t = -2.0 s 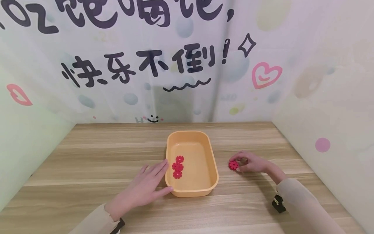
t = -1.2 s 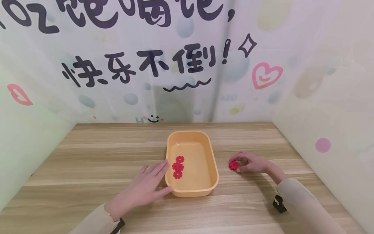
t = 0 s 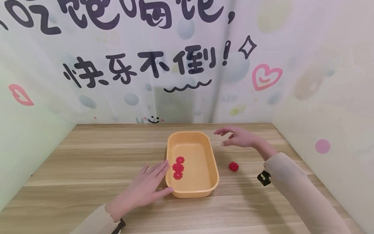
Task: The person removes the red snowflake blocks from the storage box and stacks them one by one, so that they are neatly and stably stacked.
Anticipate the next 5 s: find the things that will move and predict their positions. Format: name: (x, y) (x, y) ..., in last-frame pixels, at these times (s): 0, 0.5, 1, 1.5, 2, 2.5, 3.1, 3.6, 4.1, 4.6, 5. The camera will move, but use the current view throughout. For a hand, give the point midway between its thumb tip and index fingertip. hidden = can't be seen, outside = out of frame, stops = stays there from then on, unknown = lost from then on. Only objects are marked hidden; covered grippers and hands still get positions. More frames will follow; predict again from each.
red snowflake block: (180, 161) (180, 161) (180, 161) (180, 161) (180, 161) (180, 161) (181, 159) (181, 158) (183, 153) (186, 140) (195, 141)
right hand: (217, 139) (200, 140) (188, 143) (182, 141) (181, 151) (180, 159) (180, 159) (180, 160) (182, 155) (186, 143) (193, 143)

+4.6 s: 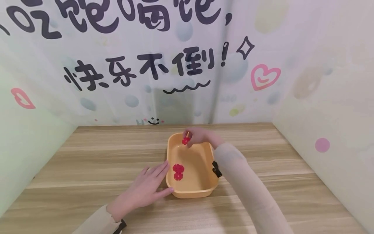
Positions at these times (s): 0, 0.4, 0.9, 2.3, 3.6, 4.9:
red snowflake block: (186, 140) (194, 141) (200, 149) (234, 160) (235, 165) (234, 166)
right hand: (185, 143) (193, 144) (199, 151) (232, 161) (233, 167) (233, 168)

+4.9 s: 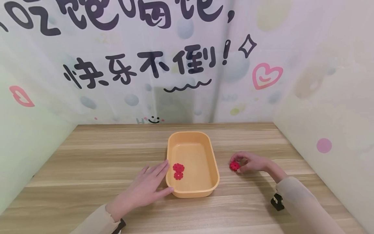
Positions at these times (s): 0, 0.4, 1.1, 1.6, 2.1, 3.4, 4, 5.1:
red snowflake block: (180, 168) (180, 168) (180, 168) (180, 168) (180, 168) (177, 165) (176, 164) (181, 146)
right hand: (234, 168) (234, 161) (214, 142) (191, 150) (180, 157) (177, 166) (176, 166) (182, 147)

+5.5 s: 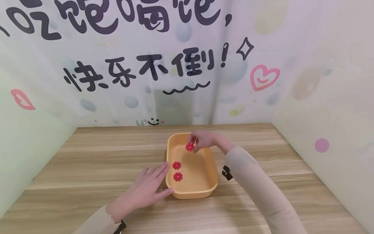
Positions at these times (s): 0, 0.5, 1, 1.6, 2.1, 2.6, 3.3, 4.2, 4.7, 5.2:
red snowflake block: (190, 147) (205, 149) (218, 152) (232, 162) (234, 165) stops
right hand: (191, 148) (205, 150) (218, 154) (233, 163) (235, 167) (235, 167) (234, 167) (230, 153) (212, 139) (188, 139)

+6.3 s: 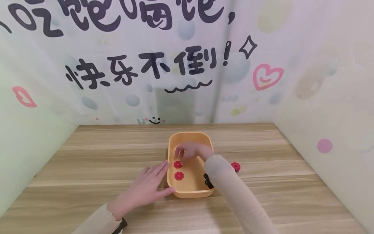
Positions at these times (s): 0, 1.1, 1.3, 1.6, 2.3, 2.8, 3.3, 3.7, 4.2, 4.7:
red snowflake block: (178, 164) (178, 164) (178, 163) (178, 161) (184, 150) (194, 153) (204, 152) (214, 151) (229, 155) (236, 162)
right hand: (179, 160) (177, 166) (177, 166) (178, 163) (184, 152) (193, 155) (203, 154) (213, 153) (227, 157) (235, 164)

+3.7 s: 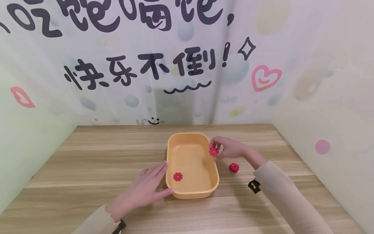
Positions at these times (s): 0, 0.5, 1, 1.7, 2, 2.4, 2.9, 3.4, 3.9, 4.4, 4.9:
red snowflake block: (213, 151) (227, 156) (235, 163) (235, 166) (235, 166) (235, 166) (235, 166) (234, 167) (234, 167) hidden hidden
right hand: (212, 153) (225, 158) (234, 164) (233, 168) (233, 168) (233, 168) (233, 167) (223, 150) (200, 142) (184, 148) (177, 160)

